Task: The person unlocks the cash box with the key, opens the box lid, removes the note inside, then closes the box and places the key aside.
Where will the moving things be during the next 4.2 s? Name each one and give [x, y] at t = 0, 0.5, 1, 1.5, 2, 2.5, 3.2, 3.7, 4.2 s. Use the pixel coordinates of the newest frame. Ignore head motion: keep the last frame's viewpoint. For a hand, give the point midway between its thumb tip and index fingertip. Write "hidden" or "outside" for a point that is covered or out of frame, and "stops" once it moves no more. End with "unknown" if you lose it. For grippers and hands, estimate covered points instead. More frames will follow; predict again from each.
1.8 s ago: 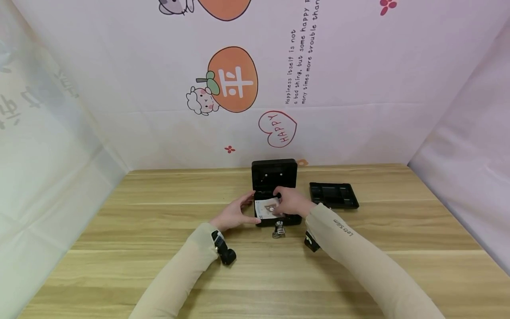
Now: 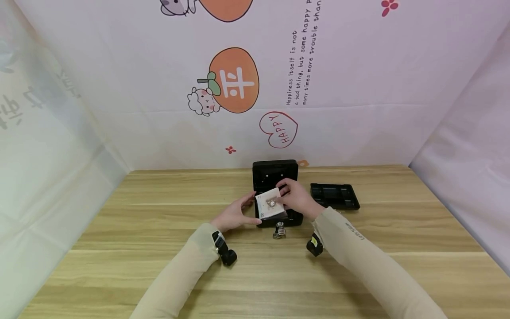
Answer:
beige bear-print banknotes: [270, 203] [276, 203] [286, 202] [296, 201] [302, 194] [316, 192] [343, 210] [365, 217] [372, 224]
right hand: [281, 194] [288, 194] [298, 194] [310, 193] [316, 187] [331, 185] [357, 202] [377, 208] [384, 216]

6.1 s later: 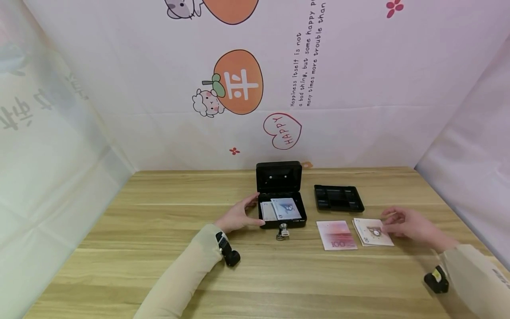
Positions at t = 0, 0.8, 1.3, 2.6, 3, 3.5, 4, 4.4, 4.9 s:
blue cartoon banknotes: [286, 209] [286, 209] [286, 209] [286, 209] [281, 208] [278, 209] [277, 209] [275, 210] [273, 209]
right hand: [386, 223] [359, 212] [332, 208] [290, 202] [282, 207] [279, 211] [280, 213] [282, 210] [284, 205]

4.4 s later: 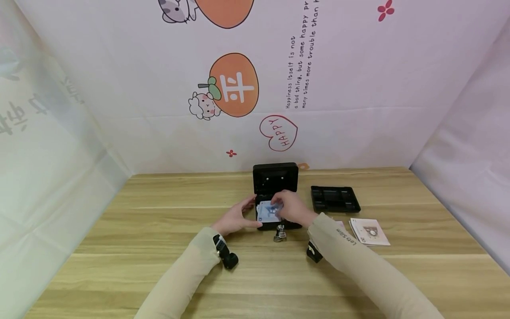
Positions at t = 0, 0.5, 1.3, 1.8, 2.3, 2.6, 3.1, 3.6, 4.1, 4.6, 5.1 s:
blue cartoon banknotes: [272, 211] [270, 210] [270, 209] [273, 205] [283, 205] [293, 204] [314, 197] [351, 197] [378, 208] hidden hidden
right hand: [279, 211] [281, 206] [279, 205] [283, 200] [294, 200] [305, 199] [326, 194] [362, 194] [389, 205] unknown

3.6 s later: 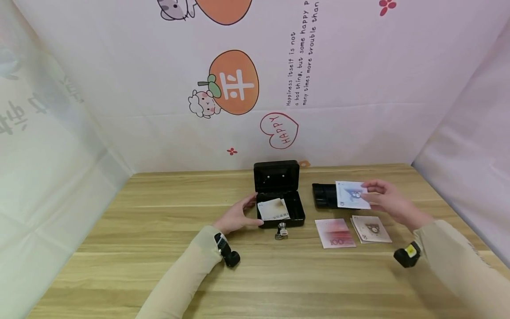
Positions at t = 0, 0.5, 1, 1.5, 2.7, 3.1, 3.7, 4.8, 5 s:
blue cartoon banknotes: [352, 195] [380, 206] hidden hidden [405, 228] stops
right hand: [364, 191] [391, 203] unknown

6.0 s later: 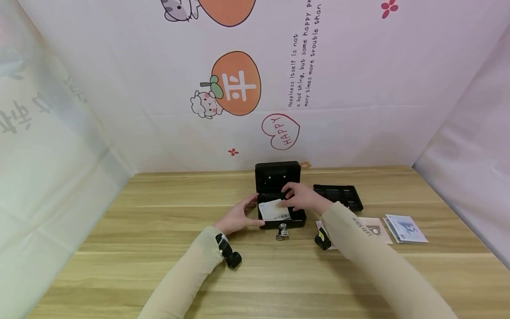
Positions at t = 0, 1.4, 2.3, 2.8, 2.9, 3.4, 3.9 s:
cream and yellow banknotes: [274, 210] [273, 211] [274, 209] [274, 207] [275, 205] [282, 201] [304, 200]
right hand: [286, 198] [280, 207] [281, 205] [281, 205] [282, 204] [290, 198] [311, 195]

